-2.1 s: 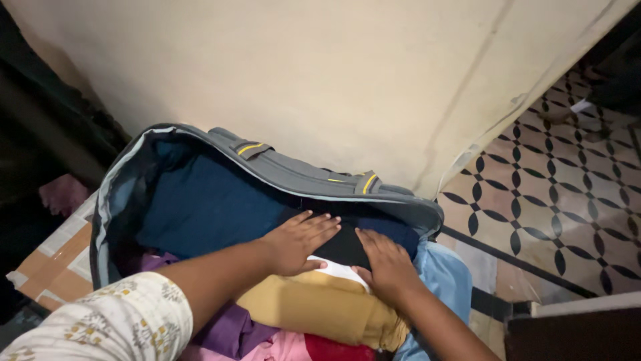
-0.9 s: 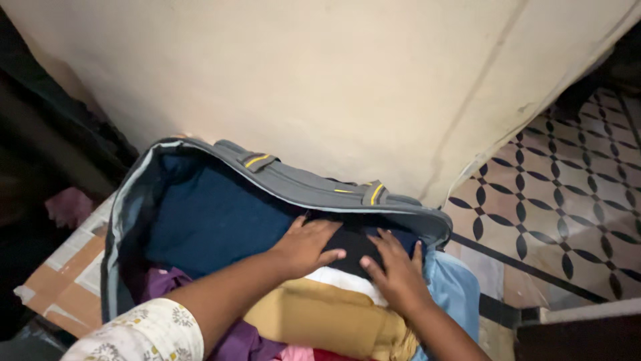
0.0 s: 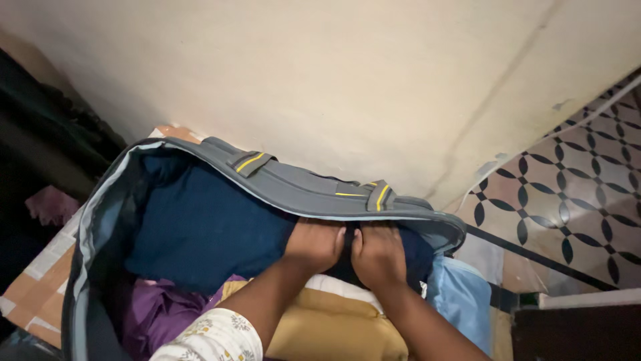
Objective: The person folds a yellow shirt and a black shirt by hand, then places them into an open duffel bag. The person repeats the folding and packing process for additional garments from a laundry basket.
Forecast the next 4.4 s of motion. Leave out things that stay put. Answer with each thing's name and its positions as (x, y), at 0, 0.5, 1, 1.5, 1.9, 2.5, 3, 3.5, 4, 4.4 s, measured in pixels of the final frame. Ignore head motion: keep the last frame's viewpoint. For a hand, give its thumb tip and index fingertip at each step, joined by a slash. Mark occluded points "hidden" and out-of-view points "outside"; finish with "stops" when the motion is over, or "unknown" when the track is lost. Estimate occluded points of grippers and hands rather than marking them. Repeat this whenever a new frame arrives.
left hand: (343, 234)/(341, 218) (342, 241)/(344, 215) (321, 272)/(327, 238) (284, 323)/(289, 288) outside outside outside outside outside outside
right hand: (356, 233)/(361, 220) (355, 242)/(361, 226) (358, 274)/(364, 247) (307, 318)/(316, 283) outside outside outside outside outside outside

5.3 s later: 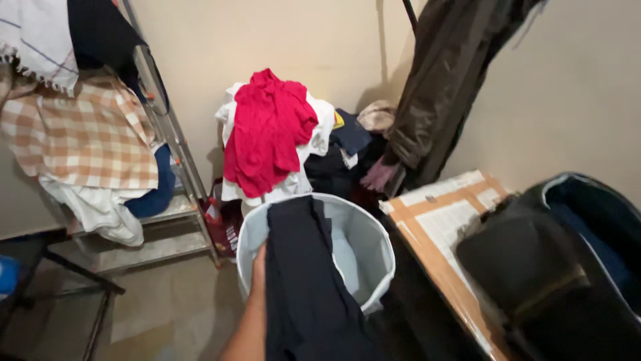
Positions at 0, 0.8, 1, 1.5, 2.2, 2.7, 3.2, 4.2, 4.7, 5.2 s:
black trousers: (309, 286) outside (381, 360) (345, 330) (375, 350) outside outside outside outside outside
left hand: (275, 244)/(293, 239) (378, 339)/(374, 348) (369, 332)/(370, 332) (344, 279)/(358, 285) (343, 276)/(351, 267) (344, 259)/(355, 257) (360, 298)/(374, 307) (375, 354)/(369, 341) (362, 357)/(335, 340) (367, 350)/(350, 329)
right hand: (358, 347)/(346, 332) (389, 351)/(377, 347) (396, 352)/(381, 352) (487, 342)/(483, 339) outside outside outside outside outside outside

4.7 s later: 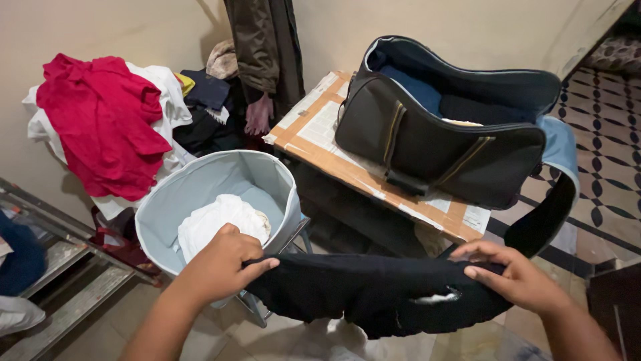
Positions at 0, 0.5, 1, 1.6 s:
black trousers: (366, 293) (361, 290) (365, 253) (359, 312)
left hand: (274, 267)/(249, 269) (265, 256)/(247, 250) (275, 197)/(250, 184) (274, 318)/(258, 317)
right hand: (468, 274)/(456, 265) (476, 287)/(475, 277) (472, 231)/(491, 218) (426, 301)/(446, 302)

